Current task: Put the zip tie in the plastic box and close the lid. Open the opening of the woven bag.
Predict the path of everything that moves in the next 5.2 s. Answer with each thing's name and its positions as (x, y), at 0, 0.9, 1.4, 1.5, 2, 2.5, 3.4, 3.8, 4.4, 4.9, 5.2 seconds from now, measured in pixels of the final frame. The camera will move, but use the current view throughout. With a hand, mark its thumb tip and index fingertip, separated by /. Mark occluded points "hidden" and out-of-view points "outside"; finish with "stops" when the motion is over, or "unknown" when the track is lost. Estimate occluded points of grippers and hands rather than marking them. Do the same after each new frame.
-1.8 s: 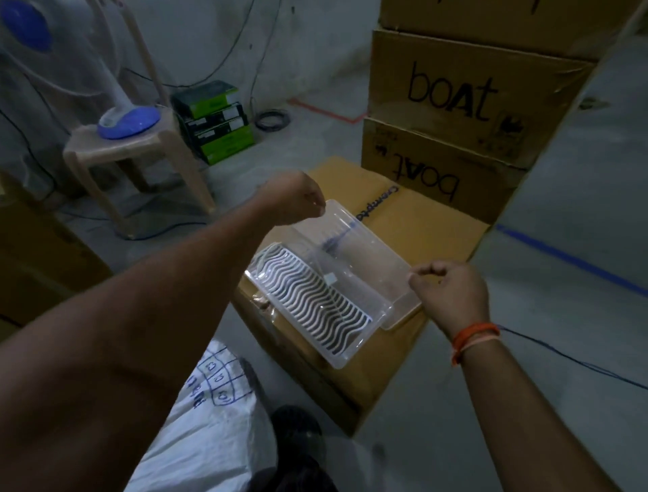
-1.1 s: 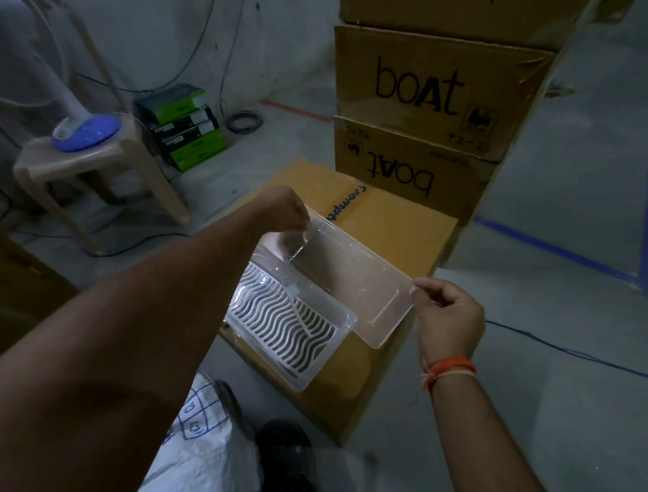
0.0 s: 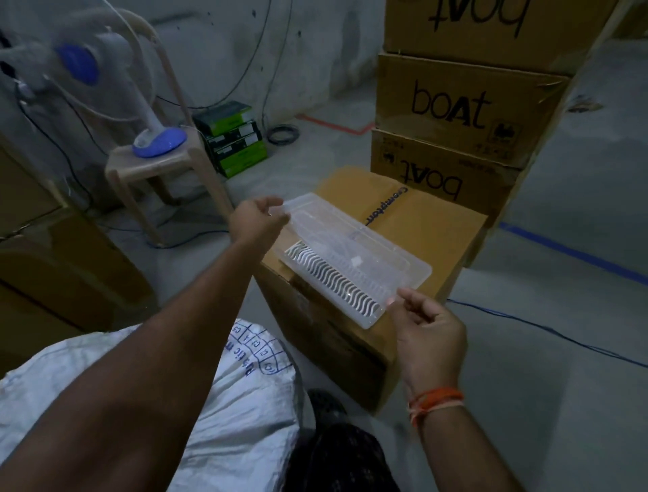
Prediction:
clear plastic box with hinged lid: (349, 259) (338, 266) (338, 271) (340, 271) (340, 273) (340, 248) stops
white woven bag: (202, 411) (202, 411) (202, 411) (202, 411) (202, 411) (202, 411) outside outside outside outside outside
left hand: (282, 214)/(278, 205) (274, 233)/(271, 226) (297, 210)/(300, 206) (294, 210)/(300, 206) (292, 215)/(300, 211) (219, 300)/(225, 291) outside/(8, 475) (70, 437)/(60, 421) outside outside outside
right hand: (391, 297)/(401, 287) (368, 307)/(373, 295) (401, 272)/(401, 265) (400, 271)/(401, 264) (400, 271)/(398, 266) (312, 302)/(308, 296) (81, 471)/(73, 454) (99, 414)/(111, 392) outside/(143, 471) outside outside

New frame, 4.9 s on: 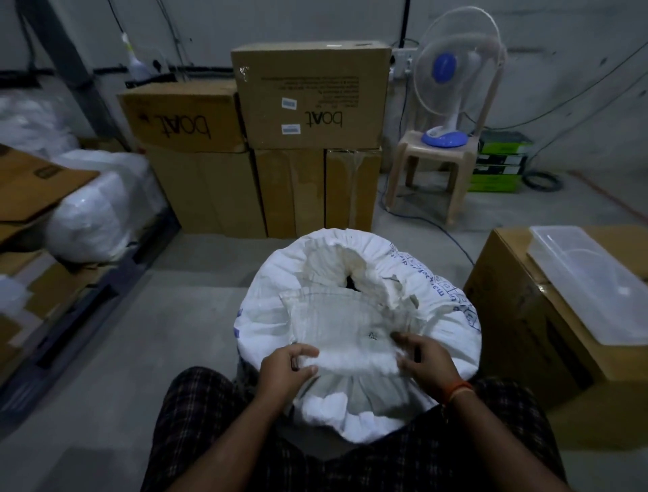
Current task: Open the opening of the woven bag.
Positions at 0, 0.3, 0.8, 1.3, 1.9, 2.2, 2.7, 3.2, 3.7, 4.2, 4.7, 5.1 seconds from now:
white woven bag: (356, 330) (356, 329) (364, 330) (369, 320) (355, 310) (356, 312) (357, 310) (354, 310) (354, 301) (357, 319) (351, 328) (353, 326)
left hand: (319, 372)/(318, 358) (314, 325)/(314, 320) (344, 224)/(347, 218) (361, 247)/(370, 243) (329, 253)/(338, 229) (294, 268)/(314, 238) (287, 250)/(292, 221) (302, 240)/(297, 236) (291, 257)/(292, 241) (282, 313)/(277, 298) (255, 352)/(245, 332) (262, 366)/(252, 356)
right hand: (400, 365)/(392, 339) (400, 358)/(391, 332) (398, 354)/(390, 330) (396, 334)/(397, 321) (388, 268)/(385, 254) (408, 259)/(394, 243) (419, 249)/(402, 233) (403, 250)/(394, 237) (396, 250)/(396, 240) (391, 306)/(397, 298) (431, 356)/(435, 336) (435, 370)/(435, 353)

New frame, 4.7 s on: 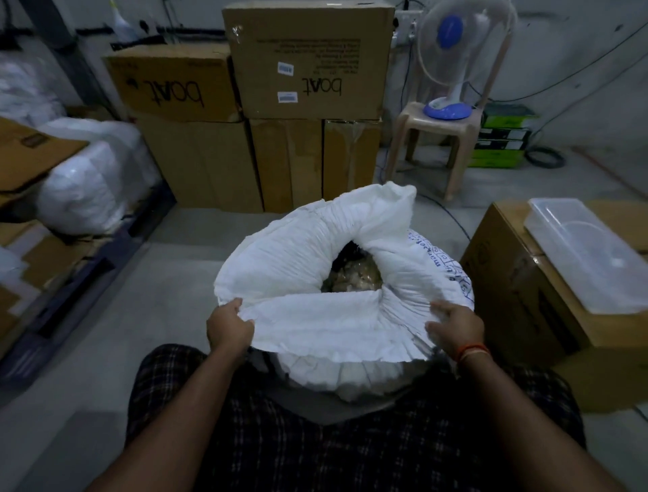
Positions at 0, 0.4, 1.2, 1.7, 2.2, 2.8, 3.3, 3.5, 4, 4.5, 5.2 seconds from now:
left hand: (252, 321)/(242, 302) (259, 335)/(249, 326) (284, 258)/(287, 255) (265, 250)/(270, 245) (321, 276)/(320, 256) (319, 355)/(330, 327) (319, 383)/(344, 367) (345, 401)/(356, 378) (319, 285)/(319, 274) (288, 274)/(290, 268) (255, 274)/(257, 260)
right hand: (425, 326)/(429, 308) (428, 340)/(429, 324) (407, 257)/(403, 250) (433, 260)/(419, 253) (389, 281)/(382, 264) (380, 344)/(359, 323) (401, 380)/(402, 381) (408, 381)/(404, 381) (405, 293)/(398, 291) (421, 282)/(419, 273) (442, 278)/(444, 270)

